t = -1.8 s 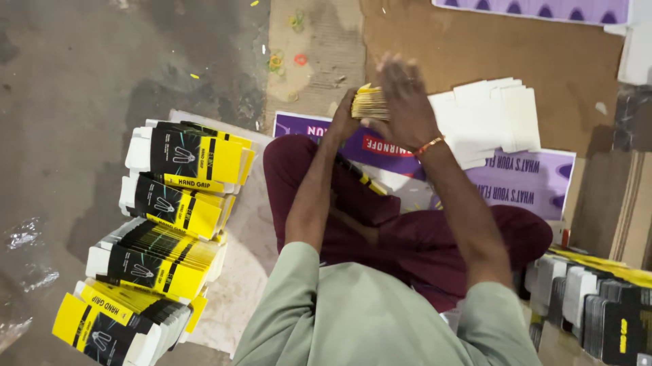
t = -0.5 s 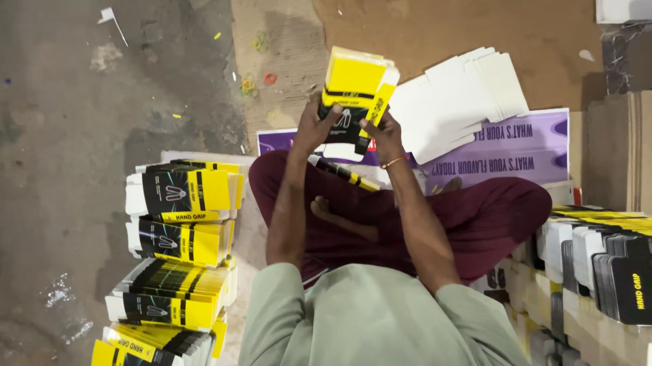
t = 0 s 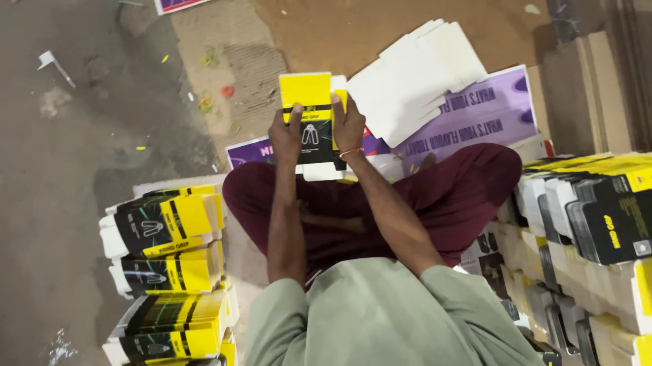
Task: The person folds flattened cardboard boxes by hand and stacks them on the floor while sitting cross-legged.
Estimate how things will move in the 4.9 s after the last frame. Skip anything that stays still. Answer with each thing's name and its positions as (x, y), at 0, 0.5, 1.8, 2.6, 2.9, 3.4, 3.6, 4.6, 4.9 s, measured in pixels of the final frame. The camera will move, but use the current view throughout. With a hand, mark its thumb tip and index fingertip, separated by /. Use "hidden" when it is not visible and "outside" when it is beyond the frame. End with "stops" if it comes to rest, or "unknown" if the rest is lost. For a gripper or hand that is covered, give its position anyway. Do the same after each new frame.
bundle of yellow and black flattened boxes: (314, 124) (314, 112) (330, 121) (325, 112) (335, 118) (338, 125) (335, 119) (333, 114) (327, 112)
left hand: (300, 106)/(296, 109) (299, 113)/(301, 107) (311, 120)/(318, 111) (304, 119)/(313, 113) (314, 124)/(325, 116) (318, 128)/(326, 120) (314, 125)/(320, 114) (307, 118)/(318, 108) (300, 114)/(314, 108)
right hand: (337, 98)/(340, 93) (347, 94)/(350, 93) (360, 106)/(338, 111) (379, 125)/(385, 113) (412, 106)/(414, 88) (370, 103)/(361, 104) (379, 108)/(387, 99) (370, 115)/(383, 102) (412, 101)/(418, 87)

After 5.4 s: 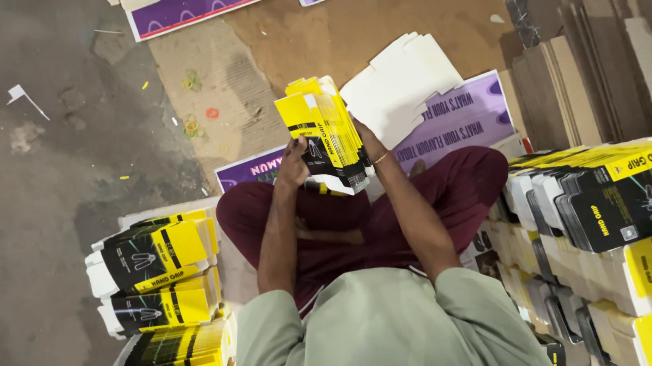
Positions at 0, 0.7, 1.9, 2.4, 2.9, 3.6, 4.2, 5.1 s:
right hand: (350, 120)/(334, 120) (397, 114)/(396, 103) (403, 105)/(404, 88) (349, 113)/(335, 112) (360, 112)/(373, 101) (375, 113)/(368, 102) (356, 115)/(364, 102) (341, 123)/(330, 115)

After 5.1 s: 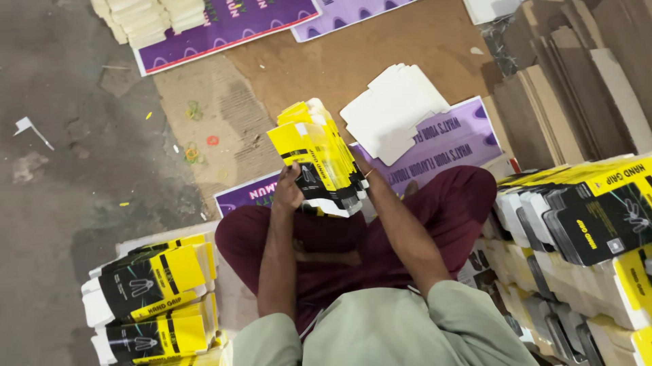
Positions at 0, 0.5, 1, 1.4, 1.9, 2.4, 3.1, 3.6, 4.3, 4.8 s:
flattened hand grip box: hidden (382, 119) (369, 131) hidden hidden hidden hidden hidden hidden hidden
right hand: (338, 147)/(327, 140) (365, 140)/(384, 120) (381, 135)/(377, 124) (351, 137)/(333, 140) (355, 130)/(361, 121) (389, 130)/(390, 112) (347, 129)/(345, 120) (388, 139)/(389, 126) (347, 153)/(337, 145) (378, 143)/(382, 136)

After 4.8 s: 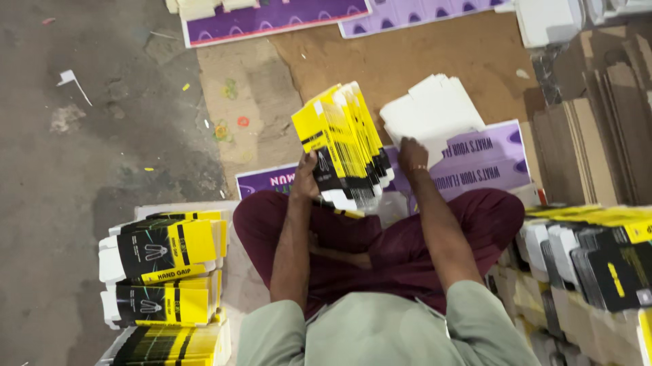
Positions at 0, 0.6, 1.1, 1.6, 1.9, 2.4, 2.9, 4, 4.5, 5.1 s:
bundle of yellow and black flattened boxes: (343, 146) (345, 154) (349, 162) (347, 163) (343, 154) (339, 149) (348, 154) stops
flattened hand grip box: hidden (414, 124) (394, 133) hidden hidden hidden hidden hidden hidden hidden
flattened hand grip box: hidden hidden hidden hidden (418, 120) (418, 105) hidden hidden hidden hidden
left hand: (314, 152)/(325, 145) (322, 160)/(330, 153) (326, 164)/(334, 158) (326, 165)/(332, 157) (317, 157)/(328, 150) (314, 154)/(323, 148) (322, 158)/(331, 153) (321, 158)/(327, 153) (322, 160)/(330, 153) (325, 165)/(334, 157)
right hand: (403, 143)/(408, 137) (360, 131)/(350, 126) (415, 134)/(395, 134) (386, 133)/(365, 131) (389, 124)/(395, 120) (427, 130)/(430, 113) (370, 132)/(356, 127) (406, 142)/(405, 138) (437, 137)/(440, 122) (384, 136)/(367, 138)

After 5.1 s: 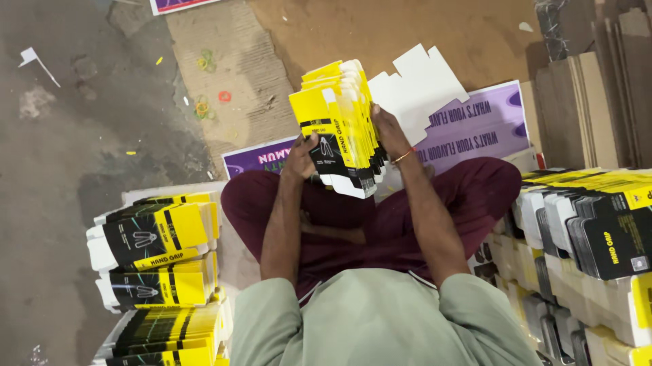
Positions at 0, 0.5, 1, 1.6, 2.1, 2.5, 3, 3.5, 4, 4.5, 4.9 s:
bundle of yellow and black flattened boxes: (337, 127) (326, 117) (341, 132) (343, 131) (331, 128) (356, 108) (345, 118) (376, 113) (376, 125) (347, 126) (352, 125)
flattened hand grip box: (418, 91) (411, 87) (374, 99) hidden hidden hidden hidden hidden hidden hidden hidden
left hand: (316, 138)/(325, 129) (301, 132)/(308, 123) (315, 135)/(325, 126) (316, 134)/(326, 128) (319, 131)/(318, 122) (344, 120)/(324, 87) (350, 138)/(348, 96) (366, 142)/(351, 109) (370, 161)/(352, 121) (352, 135)/(351, 102) (347, 141)/(352, 101)
right hand: (379, 105)/(361, 107) (375, 127)/(393, 107) (387, 109)/(380, 102) (382, 112)/(375, 103) (342, 140)/(357, 125) (363, 123)/(364, 112) (373, 130)/(386, 102) (420, 104)/(469, 59) (357, 133)/(366, 81) (449, 97)/(499, 47) (355, 146)/(369, 92)

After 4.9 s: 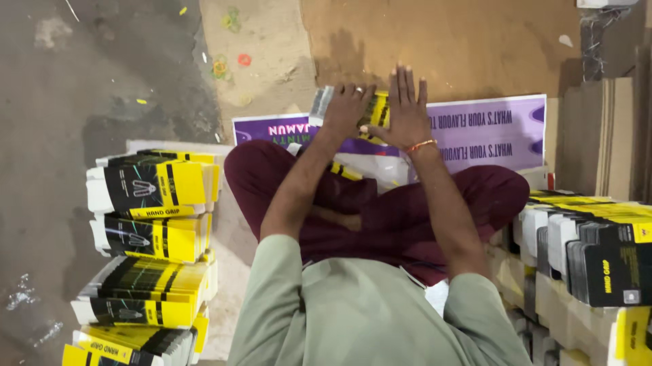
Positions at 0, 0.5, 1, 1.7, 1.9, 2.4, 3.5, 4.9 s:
bundle of yellow and black flattened boxes: (367, 111) (357, 117) (385, 95) (373, 93) (370, 91) (379, 94) (360, 123) (382, 108)
left hand: (359, 127)/(371, 85) (357, 118)/(366, 95) (378, 120)/(364, 86) (376, 123)/(344, 102) (373, 118)/(340, 101) (370, 121)/(354, 94) (356, 132)/(351, 105) (305, 155)/(304, 148)
right hand: (366, 133)/(389, 78) (379, 129)/(378, 101) (429, 109)/(443, 94) (399, 89)/(383, 74) (391, 89)/(375, 78) (410, 105)/(425, 97) (358, 138)/(373, 113) (377, 121)/(386, 94)

